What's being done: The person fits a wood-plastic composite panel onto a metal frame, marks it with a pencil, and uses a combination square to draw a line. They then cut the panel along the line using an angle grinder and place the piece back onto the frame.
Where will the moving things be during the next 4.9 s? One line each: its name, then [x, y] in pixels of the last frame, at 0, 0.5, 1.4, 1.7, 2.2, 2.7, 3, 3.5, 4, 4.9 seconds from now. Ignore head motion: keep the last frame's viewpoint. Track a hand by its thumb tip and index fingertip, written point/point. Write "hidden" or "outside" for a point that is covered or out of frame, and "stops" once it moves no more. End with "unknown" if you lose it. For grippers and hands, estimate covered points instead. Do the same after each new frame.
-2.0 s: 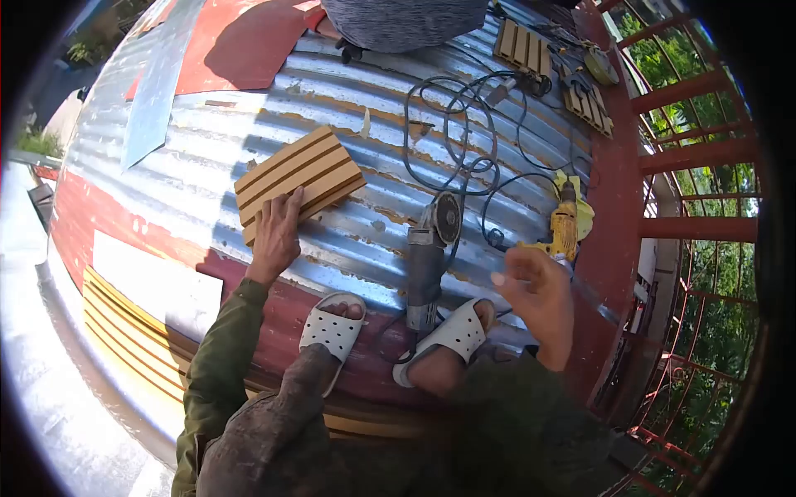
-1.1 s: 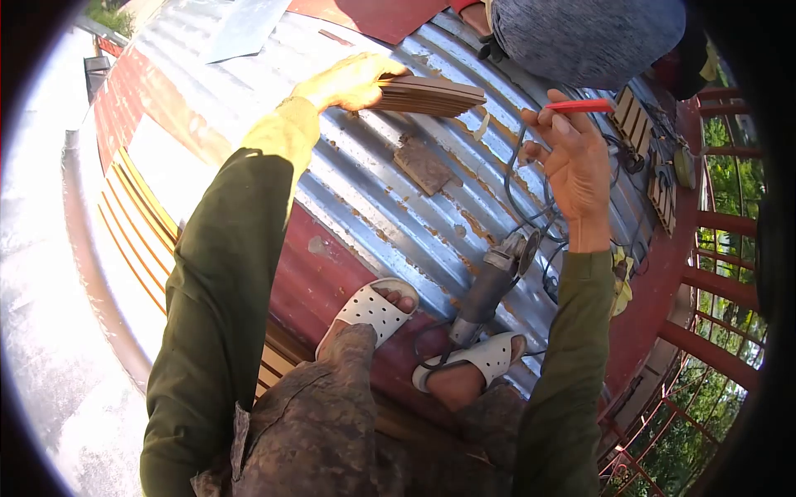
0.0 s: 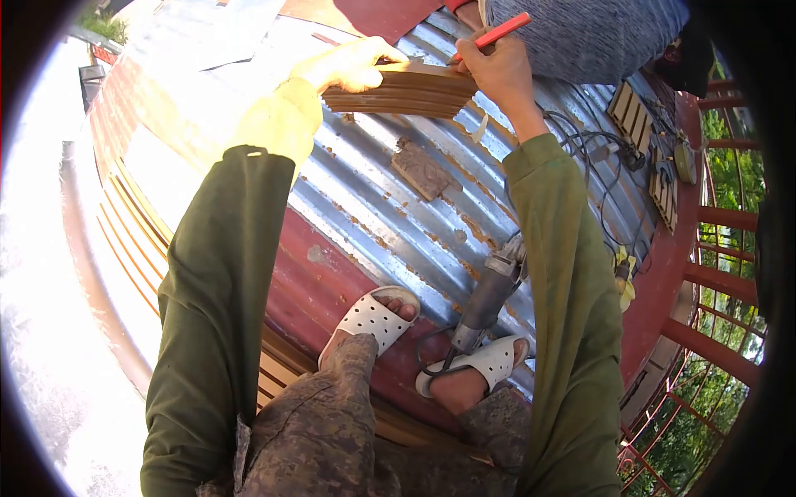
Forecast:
short tan grooved composite panel: [400, 89] [402, 90] [402, 92] [403, 94] [400, 130] [391, 141] [391, 142] [392, 143] [392, 145] [382, 175]
red carpenter pencil: [490, 37] [494, 45] [493, 50] [496, 50] [494, 116] [488, 141] [488, 143] [487, 144] [502, 152] [568, 332]
left hand: [369, 77]/[400, 60] [372, 79]/[403, 64] [372, 79]/[401, 62] [365, 81]/[397, 62] [362, 148]/[401, 124] [365, 175]/[404, 143] [365, 178]/[405, 147] [366, 179]/[406, 149] [365, 183]/[406, 152] [380, 252]/[407, 213]
right hand: [460, 44]/[464, 55] [460, 45]/[465, 56] [459, 52]/[464, 62] [462, 50]/[466, 61] [462, 111]/[465, 122] [459, 138]/[460, 149] [456, 141]/[461, 152] [456, 143]/[460, 153] [474, 142]/[472, 152] [575, 315]/[561, 303]

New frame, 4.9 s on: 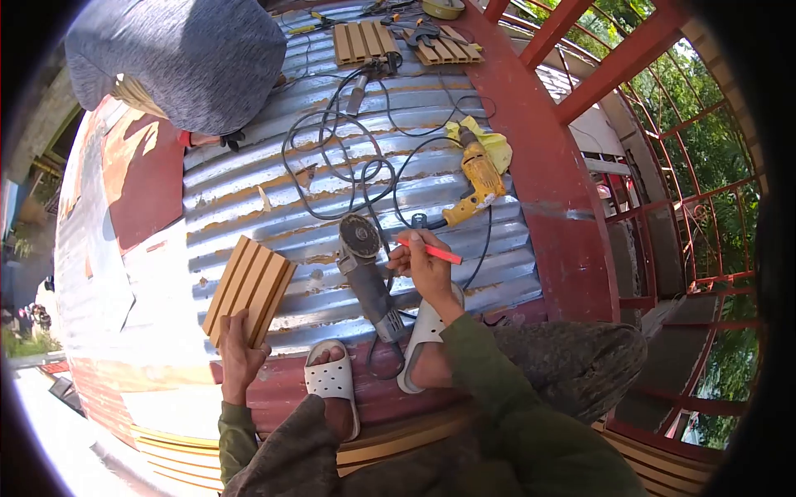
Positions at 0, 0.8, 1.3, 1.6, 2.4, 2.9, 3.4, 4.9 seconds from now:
red carpenter pencil: [428, 250] [462, 216] [454, 236] [426, 269] [388, 319] [386, 347] [416, 271] [374, 270]
gray corded angle grinder: [368, 278] [368, 278] [366, 278] [364, 273] [343, 277] [353, 288] [352, 306] [357, 301]
left hand: [259, 345]/[245, 311] [270, 380]/[265, 343] [382, 290]/[342, 288] [378, 278]/[358, 283] [364, 276]/[357, 277] [371, 296]/[362, 291] [371, 313]/[369, 310] [373, 311]/[368, 306]
right hand: [412, 235]/[396, 240] [448, 213]/[450, 205] [447, 243]/[445, 235] [411, 269]/[413, 275] [376, 339]/[376, 324] [382, 357]/[392, 342] [411, 284]/[414, 275] [375, 274]/[378, 269]

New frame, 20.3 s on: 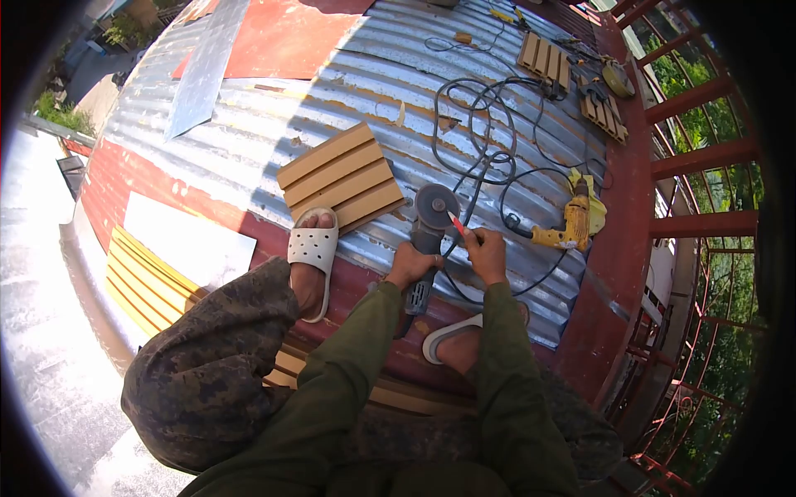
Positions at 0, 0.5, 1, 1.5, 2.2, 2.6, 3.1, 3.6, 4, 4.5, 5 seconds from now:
red carpenter pencil: [461, 229] [466, 226] [462, 228] [464, 226] [464, 230] [465, 225] [464, 227] [463, 229] [495, 259] [486, 255] [487, 259]
gray corded angle grinder: [425, 247] [425, 248] [426, 248] [426, 248] [425, 248] [425, 247] [426, 246] [426, 247] [437, 243] [464, 178] [463, 180]
right hand: [466, 229]/[468, 239] [469, 230]/[473, 234] [465, 232]/[469, 238] [467, 232]/[470, 233] [469, 231]/[471, 239] [471, 225]/[476, 240] [469, 226]/[475, 241] [469, 228]/[475, 243] [474, 252]/[476, 269] [453, 268]/[471, 228] [457, 262]/[470, 232]

